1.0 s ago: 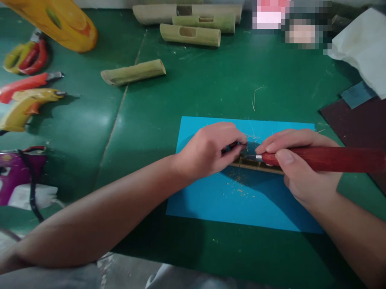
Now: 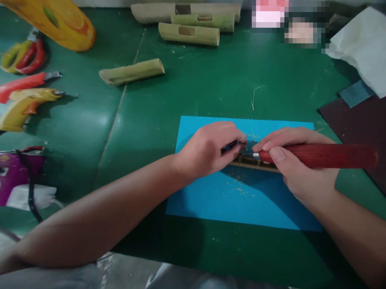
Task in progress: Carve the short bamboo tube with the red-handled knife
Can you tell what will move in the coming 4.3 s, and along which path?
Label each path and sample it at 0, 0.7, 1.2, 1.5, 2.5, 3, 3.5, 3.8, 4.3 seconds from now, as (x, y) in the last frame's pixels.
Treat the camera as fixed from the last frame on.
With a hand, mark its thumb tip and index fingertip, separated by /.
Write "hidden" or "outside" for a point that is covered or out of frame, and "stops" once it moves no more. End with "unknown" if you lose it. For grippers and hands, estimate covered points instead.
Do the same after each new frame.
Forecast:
red-handled carving knife: (312, 156) (325, 157) (321, 161) (315, 160) (330, 156) (333, 155) (314, 156) (313, 157) (336, 154)
right hand: (259, 146)/(263, 155) (282, 140)/(288, 158) (279, 148)/(278, 157) (267, 149)/(269, 152) (277, 148)/(283, 155) (297, 136)/(292, 152) (267, 146)/(268, 151) (261, 147)/(267, 154) (288, 137)/(295, 159)

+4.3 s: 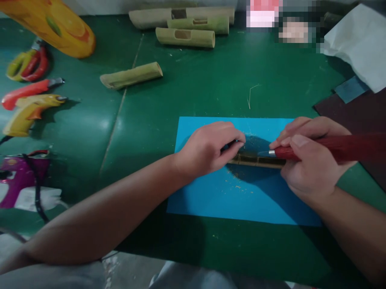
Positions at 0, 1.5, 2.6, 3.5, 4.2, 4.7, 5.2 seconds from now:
red-handled carving knife: (326, 148) (336, 145) (332, 147) (329, 148) (330, 145) stops
right hand: (281, 133)/(288, 154) (293, 137)/(296, 149) (295, 133)/(297, 148) (285, 130)/(287, 148) (294, 128)/(298, 148) (291, 127)/(292, 147) (294, 128)/(296, 146)

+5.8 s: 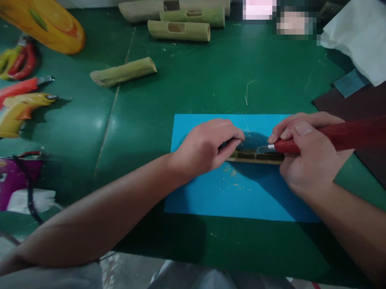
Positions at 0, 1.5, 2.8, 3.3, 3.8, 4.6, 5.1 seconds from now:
red-handled carving knife: (326, 137) (301, 143) (324, 140) (305, 143) (315, 153) (305, 147) (313, 151)
right hand: (286, 117)/(286, 141) (252, 137)/(256, 142) (285, 117)/(287, 145) (262, 134)/(259, 144) (266, 137)/(269, 154) (258, 139)/(260, 148) (261, 141)/(269, 158)

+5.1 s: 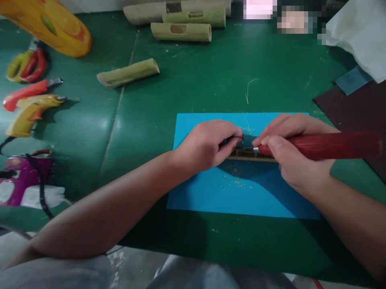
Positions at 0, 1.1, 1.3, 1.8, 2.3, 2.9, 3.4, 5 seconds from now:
red-handled carving knife: (312, 146) (311, 153) (306, 154) (304, 157) (302, 158) (308, 169) (318, 164) (308, 158)
left hand: (237, 138)/(241, 144) (237, 147)/(241, 151) (235, 148)/(242, 153) (234, 147)/(241, 152) (235, 146)/(240, 151) (234, 145)/(241, 150) stops
right hand: (261, 137)/(269, 154) (267, 146)/(267, 153) (265, 152)/(262, 156) (252, 159)/(257, 157) (246, 161)/(253, 160) (255, 158)/(263, 174) (279, 155)/(274, 166) (255, 156)/(258, 157)

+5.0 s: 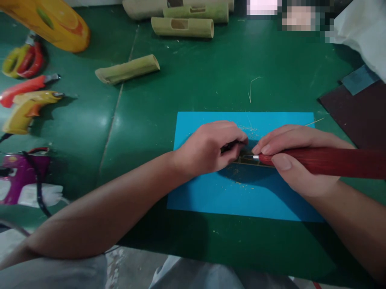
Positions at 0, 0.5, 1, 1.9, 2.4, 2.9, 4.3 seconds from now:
red-handled carving knife: (316, 161) (318, 172) (314, 164) (318, 176) (317, 172) (316, 167) (315, 166)
right hand: (259, 157)/(263, 159) (263, 162)/(278, 172) (261, 160)/(264, 164) (257, 161)/(265, 179) unknown

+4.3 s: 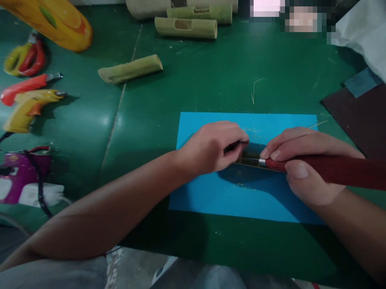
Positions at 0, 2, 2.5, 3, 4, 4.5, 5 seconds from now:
red-handled carving knife: (321, 169) (339, 155) (333, 161) (327, 167) (316, 173) (324, 178) (325, 164)
right hand: (271, 163)/(272, 165) (291, 146)/(287, 157) unknown

